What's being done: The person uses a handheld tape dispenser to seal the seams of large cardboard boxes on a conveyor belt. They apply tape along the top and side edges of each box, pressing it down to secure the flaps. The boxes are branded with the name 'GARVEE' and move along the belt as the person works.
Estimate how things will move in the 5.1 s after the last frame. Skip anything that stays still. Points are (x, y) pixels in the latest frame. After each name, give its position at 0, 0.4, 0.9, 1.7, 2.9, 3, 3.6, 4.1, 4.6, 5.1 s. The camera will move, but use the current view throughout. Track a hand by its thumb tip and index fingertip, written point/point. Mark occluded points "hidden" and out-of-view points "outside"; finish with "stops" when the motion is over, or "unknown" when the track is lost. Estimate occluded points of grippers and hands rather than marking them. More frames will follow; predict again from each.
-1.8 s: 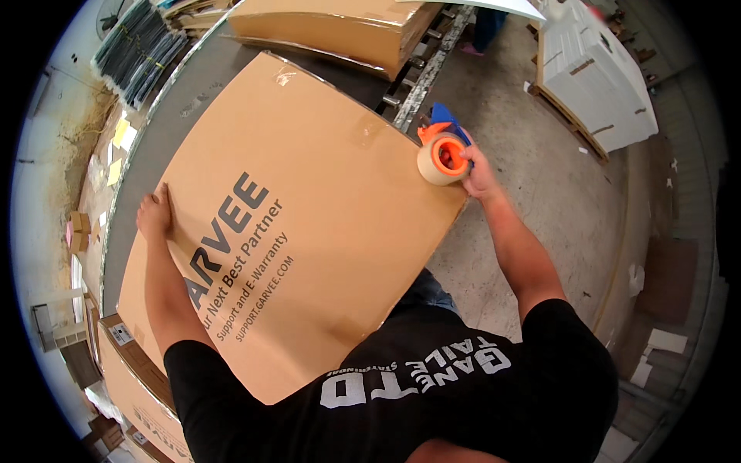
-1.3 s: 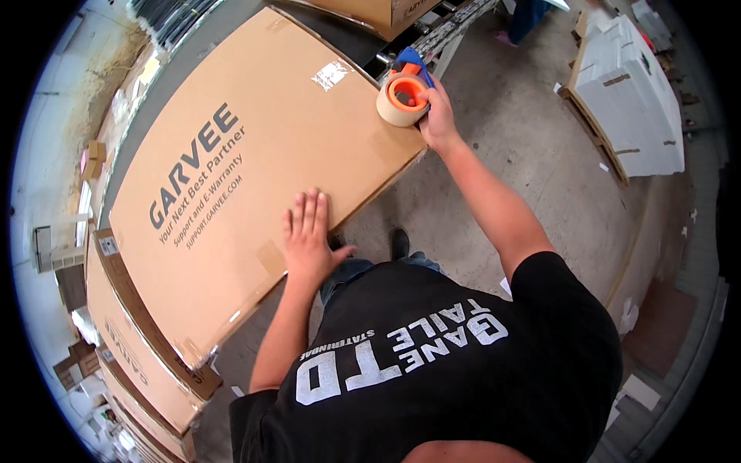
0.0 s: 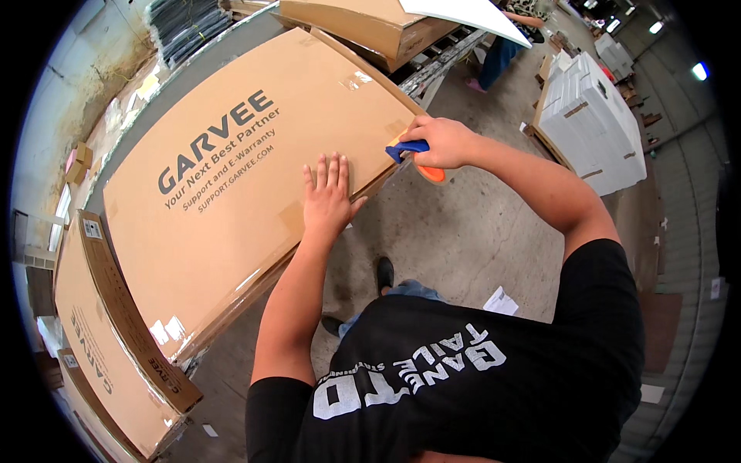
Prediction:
blue and orange tape dispenser: (417, 155) (384, 134) (396, 207) (307, 189) (204, 307) (203, 300) (286, 308) (280, 351) (276, 366) (274, 334)
large GARVEE cardboard box: (245, 177) (243, 176) (255, 179) (240, 185) (219, 212) (222, 210) (237, 196) stops
left hand: (361, 199)/(340, 157) (363, 198)/(323, 156) (360, 205)/(339, 161) (288, 260)/(267, 216) (242, 312)/(196, 283) (244, 311)/(197, 282) (249, 305)/(216, 270) (230, 359)/(238, 357) (248, 347)/(272, 359) (223, 349)/(232, 355)
right hand: (419, 157)/(405, 139) (382, 137)/(371, 117) (398, 211)/(390, 194) (310, 205)/(306, 188) (204, 314)/(195, 287) (202, 308)/(195, 282) (293, 327)/(288, 311) (302, 368)/(277, 354) (309, 377)/(275, 375) (314, 341)/(278, 349)

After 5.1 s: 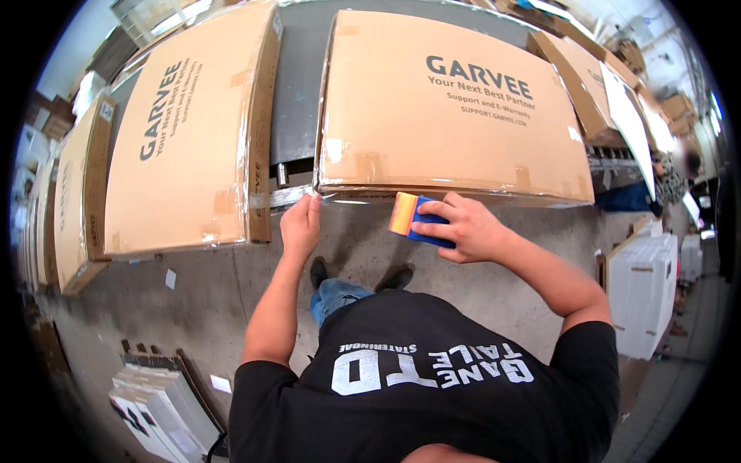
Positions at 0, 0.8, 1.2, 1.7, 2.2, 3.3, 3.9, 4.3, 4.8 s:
blue and orange tape dispenser: (418, 219) (399, 192) (436, 180) (480, 177) (525, 190) hidden (570, 197) (520, 190) (555, 223)
large GARVEE cardboard box: (452, 104) (452, 104) (443, 113) (444, 99) (468, 107) (457, 83) (433, 103) (425, 105) (459, 139)
left hand: (324, 200)/(319, 213) (291, 182)/(272, 195) (244, 151)/(246, 156) (291, 160)/(274, 189) (345, 180)/(324, 196) (400, 164)/(366, 181) (514, 208)/(515, 180) (514, 214)/(508, 192) (280, 244)/(272, 234)
right hand: (442, 250)/(416, 232) (419, 220)/(404, 207) (443, 209)/(437, 198) (473, 208)/(468, 198) (522, 220)/(518, 211) (538, 203)/(534, 193) (579, 203)/(568, 187) (534, 197)/(527, 195) (562, 231)/(551, 223)

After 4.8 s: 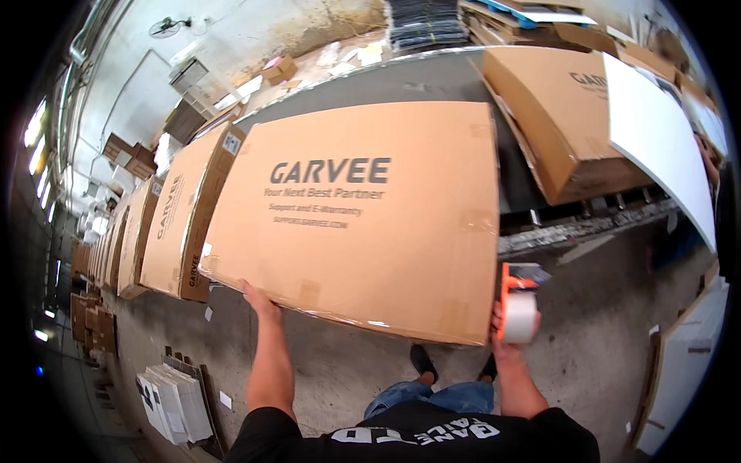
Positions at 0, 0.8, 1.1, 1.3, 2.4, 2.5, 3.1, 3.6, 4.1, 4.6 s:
blue and orange tape dispenser: (520, 303) (438, 305) (515, 262) (518, 254) (481, 197) (484, 189) (470, 249) (477, 287) (504, 317) (494, 311)
large GARVEE cardboard box: (353, 214) (347, 200) (346, 208) (343, 207) (348, 211) (347, 206) (353, 194) (356, 197) (328, 210) (328, 197)
left hand: (242, 281)/(251, 276) (389, 314)/(368, 277) (430, 314)/(411, 268) (407, 292)/(381, 253) (442, 260)/(406, 234) (438, 257)/(403, 230) (431, 296)/(395, 270) (434, 307)/(421, 267) (462, 181)/(453, 143) (447, 228)/(448, 201)
right hand: (533, 313)/(512, 303) (465, 307)/(439, 303) (532, 262)/(512, 260) (534, 253)/(520, 239) (502, 209)/(494, 203) (503, 213)/(494, 207) (477, 262)/(463, 247) (480, 308)/(475, 291) (503, 327)/(504, 306) (506, 317)/(508, 293)

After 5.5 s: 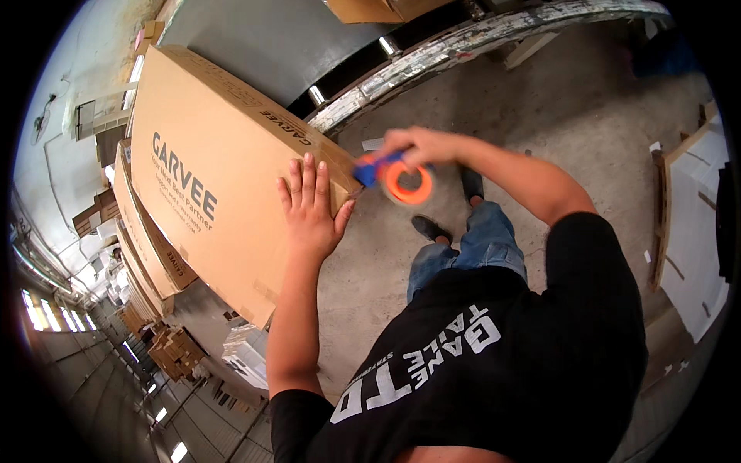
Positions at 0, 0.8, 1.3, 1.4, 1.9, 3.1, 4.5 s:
blue and orange tape dispenser: (397, 176) (403, 155) (380, 230) (378, 219) (344, 225) (389, 205) (416, 244)
large GARVEE cardboard box: (226, 179) (233, 169) (254, 146) (254, 140) (286, 96) (283, 91) (328, 87)
left hand: (350, 206)/(322, 168) (363, 193)/(344, 138) (405, 157)/(421, 127) (413, 154)/(419, 135) (399, 138)/(396, 120) (331, 180)/(372, 173) (258, 137)/(250, 119)
right hand: (408, 174)/(382, 165) (420, 135)/(393, 121) (390, 237)/(388, 204) (388, 224)/(391, 191) (354, 230)/(361, 201) (391, 218)/(400, 193) (416, 262)/(443, 242)

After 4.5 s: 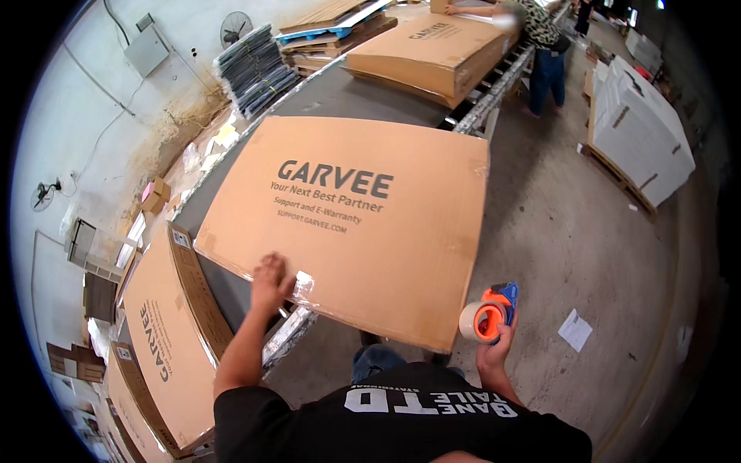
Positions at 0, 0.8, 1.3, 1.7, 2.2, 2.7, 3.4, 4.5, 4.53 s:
blue and orange tape dispenser: (489, 315) (537, 332) (558, 229) (560, 193) (558, 127) (552, 100) (523, 181) (323, 113) (321, 112)
large GARVEE cardboard box: (353, 220) (370, 228) (367, 242) (370, 243) (382, 230) (387, 237) (371, 245) (301, 208) (302, 206)
left hand: (289, 279)/(278, 261) (216, 250)/(217, 271) (234, 353)/(244, 368) (258, 374)/(265, 381) (360, 401)/(357, 403) (317, 357)/(306, 353) (292, 393)/(303, 383) (329, 244)/(327, 248) (333, 239)/(330, 244)
right hand: (500, 325)/(508, 299) (541, 337)/(530, 324) (566, 230)/(551, 225) (565, 193)/(552, 193) (565, 125)/(556, 127) (561, 94)/(554, 95) (538, 181)/(532, 161) (328, 110)/(329, 103) (327, 107)/(326, 102)

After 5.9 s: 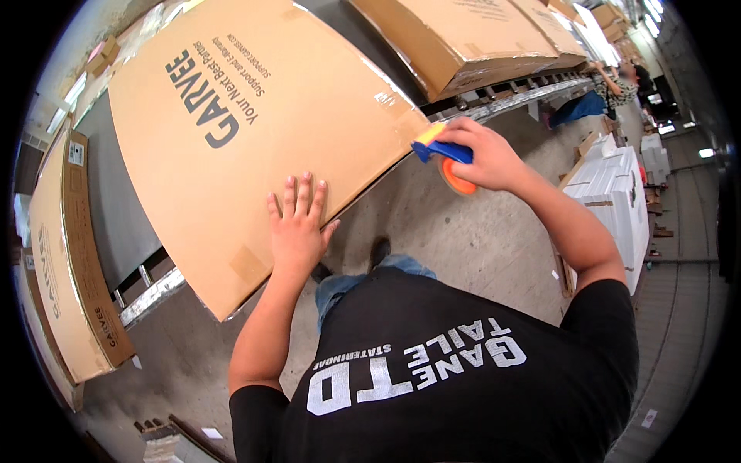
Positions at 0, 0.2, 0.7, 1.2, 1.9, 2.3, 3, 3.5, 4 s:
blue and orange tape dispenser: (447, 156) (417, 141) (389, 209) (363, 280) (313, 270) (373, 277) (449, 203) (426, 206) (433, 208)
large GARVEE cardboard box: (261, 133) (256, 133) (256, 150) (252, 158) (247, 146) (255, 130) (289, 110) (336, 92) (333, 87)
left hand: (334, 224)/(321, 181) (335, 222)/(324, 185) (334, 235)/(320, 200) (277, 287)/(241, 241) (281, 268)/(248, 222) (297, 237)/(296, 191) (374, 186)/(383, 165) (392, 198)/(397, 146) (390, 194)/(399, 139)
right hand: (455, 165)/(441, 141) (422, 143)/(412, 124) (390, 215)/(384, 201) (369, 288)/(358, 266) (317, 288)/(310, 268) (374, 271)/(366, 257) (461, 199)/(446, 182) (432, 206)/(411, 190) (440, 207)/(418, 191)

